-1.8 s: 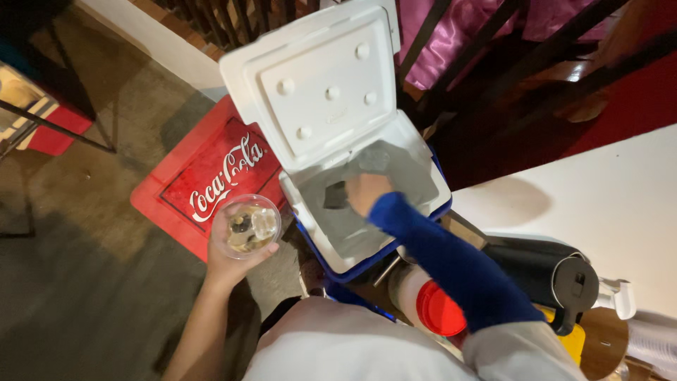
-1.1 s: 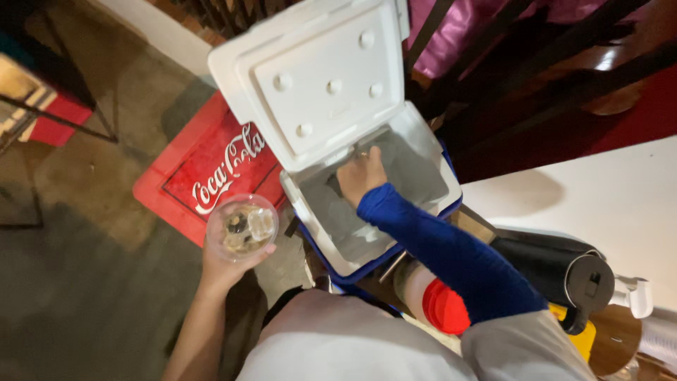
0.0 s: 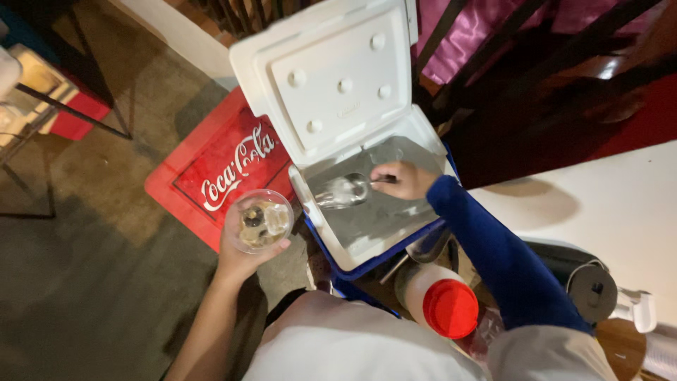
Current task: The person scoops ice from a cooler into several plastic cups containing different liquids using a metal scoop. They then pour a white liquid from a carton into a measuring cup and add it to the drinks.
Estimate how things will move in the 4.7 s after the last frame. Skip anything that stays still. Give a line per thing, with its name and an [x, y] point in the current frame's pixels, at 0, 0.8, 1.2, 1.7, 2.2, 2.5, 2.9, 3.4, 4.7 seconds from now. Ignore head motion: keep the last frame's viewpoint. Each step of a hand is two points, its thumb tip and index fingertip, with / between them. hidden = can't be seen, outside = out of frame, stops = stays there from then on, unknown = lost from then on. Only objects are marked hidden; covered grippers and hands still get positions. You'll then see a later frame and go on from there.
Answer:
clear plastic cup of milky coffee: [260, 221] [302, 213] [242, 270] outside outside outside outside outside hidden
clear plastic cup of dark chocolate drink: hidden hidden hidden outside outside outside outside outside [286, 356]
metal ice scoop: [345, 190] [384, 169] hidden hidden hidden hidden hidden hidden [355, 189]
left hand: [287, 242]/[259, 199] [325, 243]/[291, 188] [274, 306]/[225, 268] outside outside outside outside outside [320, 339]/[283, 295]
right hand: [375, 189]/[374, 181] [421, 167]/[422, 164] [296, 304]/[276, 238] outside outside outside outside outside [370, 177]/[381, 175]

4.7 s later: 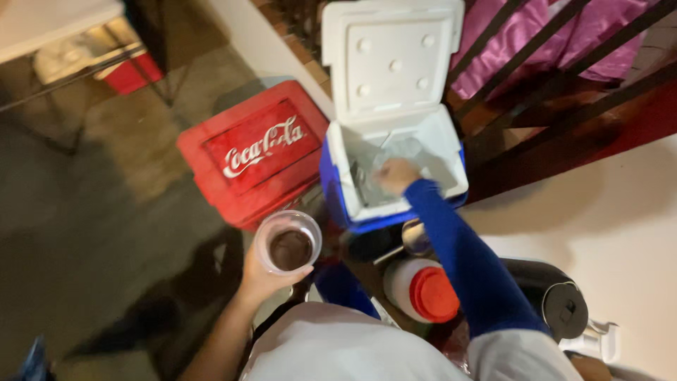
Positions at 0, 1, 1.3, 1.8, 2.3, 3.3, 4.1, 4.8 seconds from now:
clear plastic cup of dark chocolate drink: [289, 243] [319, 144] [320, 138] [325, 136] [326, 136] [321, 134] [306, 148] [305, 152]
metal ice scoop: [362, 180] hidden hidden hidden [423, 157] [373, 171] [366, 154] [365, 166]
left hand: [309, 270]/[288, 224] [318, 200]/[330, 160] [317, 191]/[329, 153] [318, 193]/[333, 158] [320, 192]/[333, 155] [317, 189]/[327, 151] [308, 194]/[306, 154] [308, 194]/[304, 156]
right hand: [377, 171]/[387, 174] [427, 171]/[432, 169] [418, 178]/[421, 176] [408, 171]/[410, 169] [431, 168]/[434, 169] [389, 169]/[392, 169] [390, 153]/[390, 155] [387, 168]/[385, 171]

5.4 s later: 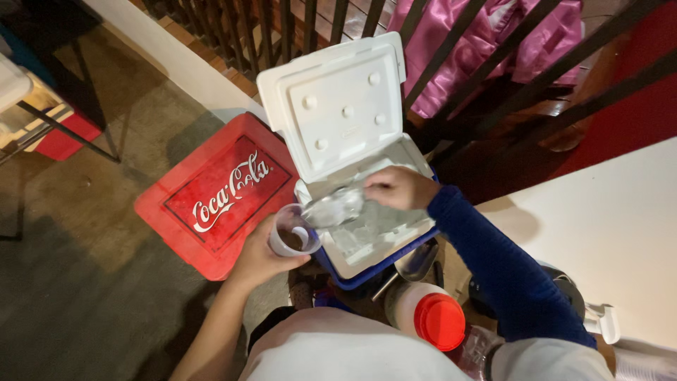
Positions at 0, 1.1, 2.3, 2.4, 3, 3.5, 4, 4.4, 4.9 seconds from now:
clear plastic cup of dark chocolate drink: [294, 233] [287, 230] [283, 221] [279, 222] [287, 226] [330, 223] [322, 201] [254, 207] [238, 220]
metal ice scoop: [336, 207] [365, 187] [335, 205] [344, 212] [362, 188] [376, 209] [433, 165] [375, 176] [346, 198]
left hand: [306, 259]/[290, 210] [295, 260]/[292, 214] [295, 251]/[287, 205] [293, 249]/[283, 205] [297, 252]/[282, 202] [345, 250]/[331, 197] [346, 229]/[323, 179] [284, 228]/[254, 191] [268, 237]/[229, 196]
right hand: [369, 195]/[368, 199] [374, 190]/[375, 177] [357, 199]/[361, 199] [363, 206]/[364, 205] [389, 184]/[382, 182] [413, 202]/[410, 194] [487, 176]/[493, 166] [383, 175]/[385, 173] [355, 203]/[353, 197]

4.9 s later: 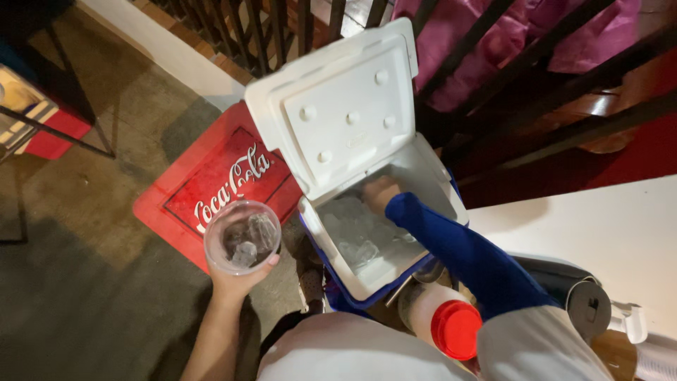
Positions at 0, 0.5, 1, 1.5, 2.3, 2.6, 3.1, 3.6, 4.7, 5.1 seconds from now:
clear plastic cup of dark chocolate drink: [243, 238] [245, 231] [242, 237] [257, 242] [298, 246] [267, 245] [262, 241] [260, 242] [267, 243] [279, 244]
metal ice scoop: [357, 192] [341, 207] [341, 207] [349, 202] [339, 236] [403, 186] [377, 173] [347, 203] [348, 204] [353, 195]
left hand: [277, 255]/[232, 212] [282, 249]/[239, 211] [282, 252]/[238, 219] [292, 259]/[248, 228] [323, 271]/[288, 221] [297, 265]/[252, 221] [293, 261]/[249, 220] [290, 260]/[245, 221] [294, 262]/[253, 227] [304, 265]/[265, 222]
right hand: [366, 198]/[364, 190] [356, 197]/[359, 195] [357, 191]/[370, 191] [370, 183]/[379, 184] [371, 215]/[385, 214] [438, 188]/[446, 184] [386, 178]/[387, 174] [364, 198]/[365, 194] [373, 190]/[371, 189] [384, 187]/[381, 188]

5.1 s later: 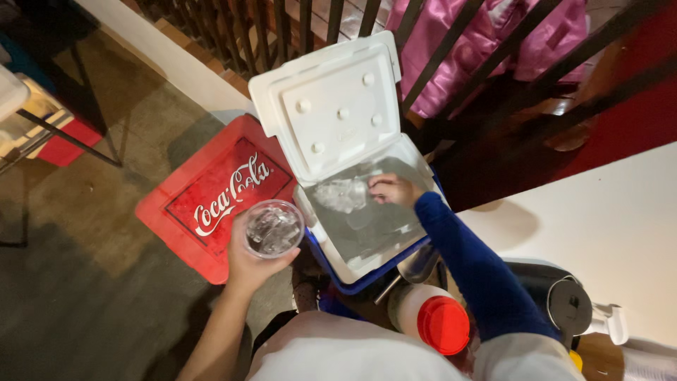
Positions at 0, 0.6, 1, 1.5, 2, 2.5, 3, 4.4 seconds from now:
clear plastic cup of dark chocolate drink: [273, 230] [354, 189] [354, 189] [303, 209] [190, 299] outside outside outside
metal ice scoop: [344, 195] [407, 176] [422, 181] [360, 186] [336, 231] hidden hidden hidden
white hinged cooler lid: [333, 106] [333, 106] [333, 106] [333, 106] [310, 114] [272, 222] hidden hidden
left hand: [296, 250]/[261, 209] [371, 219]/[343, 158] [372, 217]/[344, 162] [318, 245]/[299, 180] [227, 322]/[169, 282] outside outside outside
right hand: [373, 190]/[371, 191] [432, 165]/[433, 166] [457, 181]/[456, 188] [376, 171]/[380, 165] [242, 93]/[256, 66] [257, 244]/[271, 200] outside outside

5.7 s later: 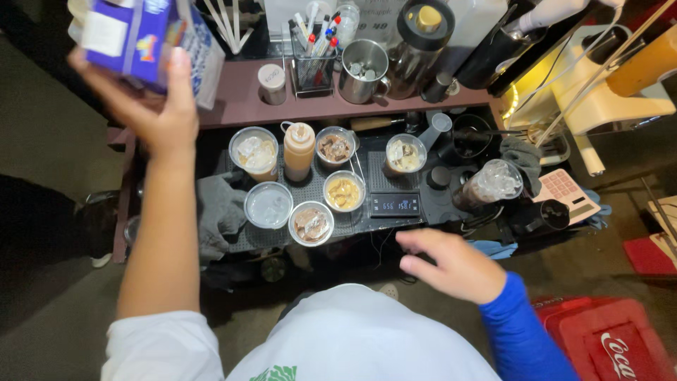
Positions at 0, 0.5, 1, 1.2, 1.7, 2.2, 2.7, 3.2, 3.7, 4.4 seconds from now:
blue and white milk carton: [153, 48] [253, 288] [339, 318] [387, 291] [432, 246] [445, 259] [425, 252] [393, 254] [361, 269] [410, 259]
small white carton cap: hidden hidden hidden hidden [459, 224] [481, 252] [451, 242] [433, 197] stops
translucent plastic measuring cup: [435, 130] [435, 130] [435, 130] [435, 130] [435, 130] [435, 130] [435, 130] [435, 130] [433, 121] [641, 260]
left hand: [180, 75]/[86, 54] [288, 298]/[242, 264] [326, 343]/[345, 296] [381, 317]/[390, 274] [458, 260]/[439, 234] [444, 284]/[443, 248] [433, 273]/[424, 242] [402, 271]/[392, 240] [370, 288]/[354, 257] [415, 277]/[407, 244]
right hand: [406, 265]/[400, 237] [244, 283]/[301, 253] [363, 347]/[383, 314] [425, 322]/[435, 294] [444, 220]/[462, 231] [486, 272]/[477, 255] [448, 250]/[452, 236] [428, 202]/[434, 189] [426, 126]/[445, 106] [593, 265]/[593, 250]

